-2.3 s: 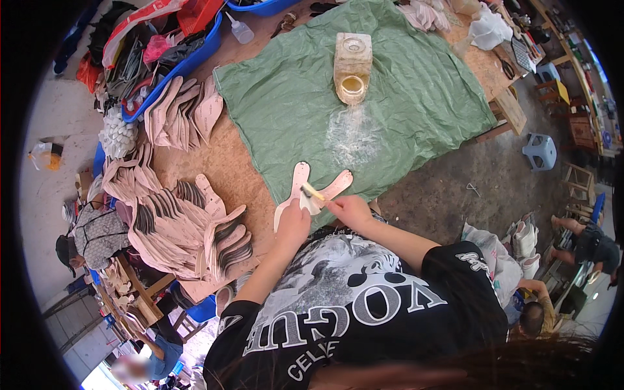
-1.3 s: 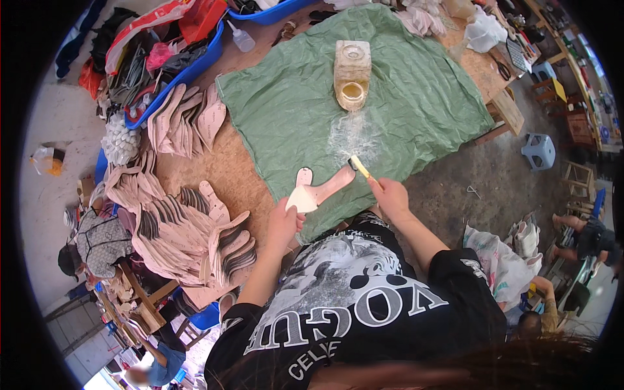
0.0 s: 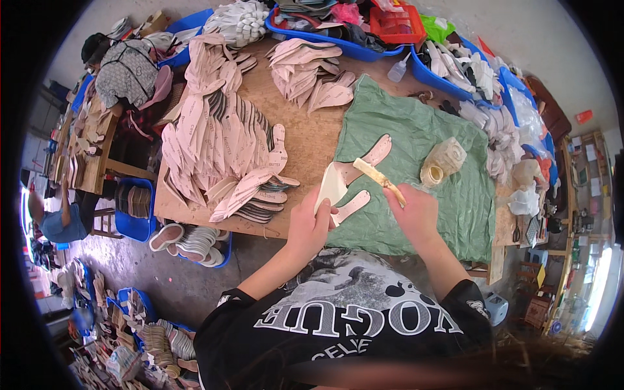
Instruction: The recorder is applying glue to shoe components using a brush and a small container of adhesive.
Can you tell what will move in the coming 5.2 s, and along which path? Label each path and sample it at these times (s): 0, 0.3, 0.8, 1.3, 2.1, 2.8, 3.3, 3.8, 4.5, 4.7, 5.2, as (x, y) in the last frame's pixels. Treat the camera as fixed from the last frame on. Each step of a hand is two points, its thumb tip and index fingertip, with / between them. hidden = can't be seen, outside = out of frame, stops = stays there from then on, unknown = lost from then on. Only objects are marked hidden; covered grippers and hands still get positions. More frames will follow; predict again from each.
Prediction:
yellow-handled glue brush: (377, 177) (358, 175) (402, 169) (414, 173) (434, 177) (434, 186) (387, 235) (384, 235) (371, 227) (388, 224) (435, 178)
curved pink shoe piece: (349, 171) (350, 172) (246, 175) (270, 168) stops
curved pink shoe piece: (351, 206) (351, 206) (351, 206) (348, 209) (346, 214) (363, 221) (360, 215) (359, 214) (359, 229) (360, 225) (361, 216)
left hand: (326, 202)/(330, 186) (327, 200)/(331, 185) (233, 195)/(231, 173) (332, 224)/(336, 212) (338, 217)/(336, 215) (360, 220)/(357, 217) (359, 215)/(357, 217) (352, 211)/(350, 217) (353, 231)/(344, 232) (356, 230)/(346, 231) (349, 225)/(339, 201)
right hand: (386, 193)/(400, 201) (368, 191)/(379, 197) (411, 189)/(409, 201) (420, 191)/(419, 204) (438, 179)/(444, 185) (439, 191)/(443, 202) (393, 246)/(395, 255) (385, 247)/(386, 258) (379, 239)/(382, 248) (393, 236)/(396, 246) (438, 184)/(442, 190)

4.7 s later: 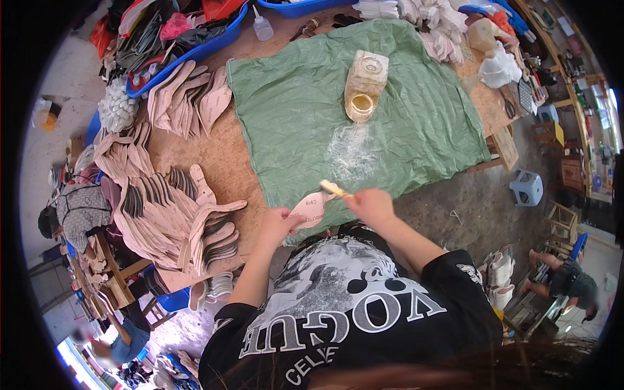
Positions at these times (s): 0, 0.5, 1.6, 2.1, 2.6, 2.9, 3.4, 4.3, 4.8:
yellow-handled glue brush: (336, 191) (368, 104) (340, 176) (340, 199) (347, 189) (328, 193) (304, 207) (308, 199) (313, 187)
curved pink shoe piece: (311, 208) (309, 195) (305, 196) (304, 197) (305, 199) (304, 202) (313, 201) (309, 199) (186, 231)
left hand: (304, 219)/(299, 223) (298, 216)/(276, 199) (288, 211)/(289, 210) (282, 208)/(287, 206) (282, 207)/(286, 208) (281, 210)/(285, 212) (289, 219)/(290, 221) (287, 213)/(284, 211) (188, 256)/(179, 243)
right hand: (347, 202)/(360, 207) (373, 111)/(384, 114) (351, 184)/(361, 192) (344, 211)/(355, 216) (351, 195)/(361, 201) (335, 199)/(348, 200) (314, 212)/(322, 222) (326, 204)/(335, 211) (343, 190)/(344, 202)

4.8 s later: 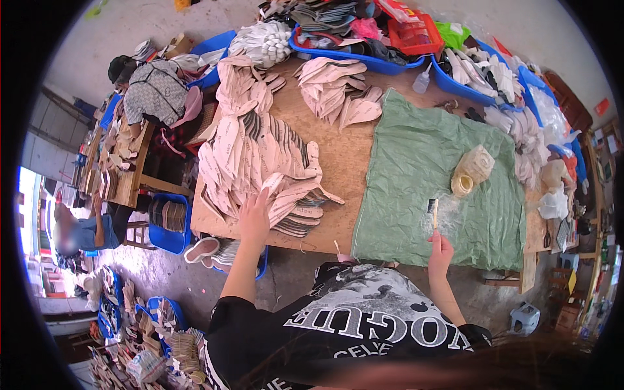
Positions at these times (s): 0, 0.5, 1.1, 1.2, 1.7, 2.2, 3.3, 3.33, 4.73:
yellow-handled glue brush: (435, 216) (436, 207) (471, 185) (468, 184) (475, 191) (514, 204) stops
curved pink shoe piece: (280, 185) (307, 180) hidden hidden hidden hidden hidden hidden hidden
plastic glue container: (472, 171) (472, 171) (472, 171) (472, 171) (472, 171) (472, 171) (466, 178) (466, 177) (504, 183)
green woven sheet: (437, 185) (437, 185) (437, 185) (437, 185) (437, 185) (437, 185) (440, 193) (439, 192) (467, 188)
left hand: (268, 206)/(267, 189) (277, 219)/(274, 202) (386, 249)/(385, 235) (390, 255)/(390, 241) (382, 246)/(380, 232) (408, 235)/(404, 220) (473, 230)/(470, 230) (473, 230)/(471, 230) (516, 231)/(516, 229)
right hand: (438, 233)/(430, 244) (441, 224)/(436, 233) (470, 188)/(474, 193) (463, 186)/(467, 189) (469, 198)/(476, 198) (490, 222)/(498, 216) (477, 175)/(464, 162) (478, 175)/(464, 162) (516, 181)/(503, 170)

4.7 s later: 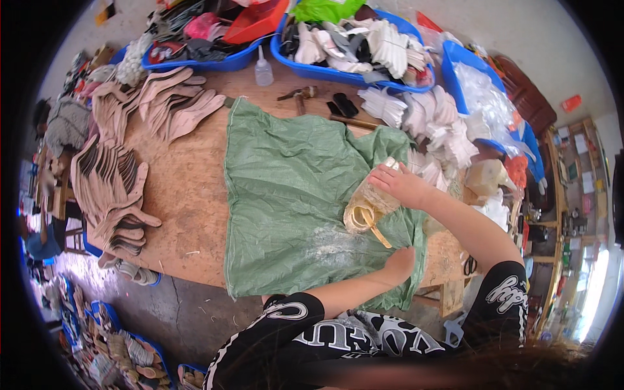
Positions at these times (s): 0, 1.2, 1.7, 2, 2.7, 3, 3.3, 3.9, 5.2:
green woven sheet: (324, 203) (322, 211) (324, 214) (323, 209) (335, 215) (335, 215) (321, 215) (329, 211) (333, 208)
left hand: (407, 260)/(407, 257) (253, 249)/(239, 243) (235, 246)/(230, 251) (237, 247)/(233, 250) (301, 257)/(297, 249) (428, 270)/(429, 259) (399, 237)/(394, 225) (401, 224)/(394, 216) (425, 202)/(412, 190)
right hand: (400, 193)/(370, 179) (396, 194)/(374, 181) (370, 302)/(406, 271) (400, 294)/(403, 282) (427, 214)/(423, 187) (396, 186)/(369, 175) (388, 192)/(359, 179) (390, 179)/(365, 164) (386, 177)/(363, 165)

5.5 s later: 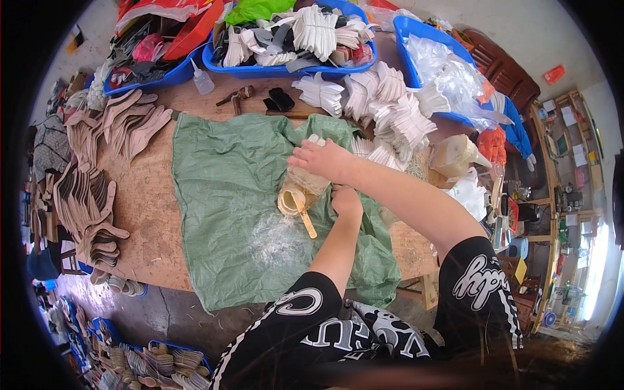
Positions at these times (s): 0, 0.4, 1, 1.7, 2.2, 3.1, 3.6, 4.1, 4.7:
plastic glue container: (304, 181) (307, 181) (311, 184) (320, 180) (320, 180) (327, 174) stops
green woven sheet: (273, 207) (276, 206) (275, 203) (282, 201) (282, 204) (276, 201) (275, 202) (274, 199) (278, 195)
left hand: (349, 192)/(343, 190) (387, 184)/(375, 176) (378, 260)/(378, 244) (195, 216)/(189, 222) (214, 191)/(193, 183) (329, 188)/(323, 144) (328, 187)/(319, 144) (326, 189)/(316, 145) (332, 192)/(316, 145)
right hand: (320, 167)/(291, 158) (325, 168)/(294, 158) (332, 172)/(303, 160) (356, 160)/(358, 150) (370, 154)/(373, 149) (383, 142)/(381, 136) (381, 136)/(378, 123) (357, 134)/(358, 134) (359, 148)/(365, 128)

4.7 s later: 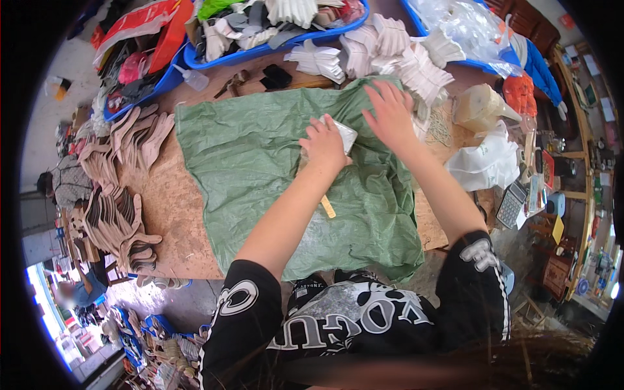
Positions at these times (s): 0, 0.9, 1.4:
plastic glue container: (338, 144) (330, 155) (330, 155)
left hand: (350, 164)/(325, 117) (229, 242)/(224, 244) (233, 239)/(228, 242)
right hand: (370, 114)/(372, 92) (385, 262)/(385, 255) (384, 256)/(387, 250)

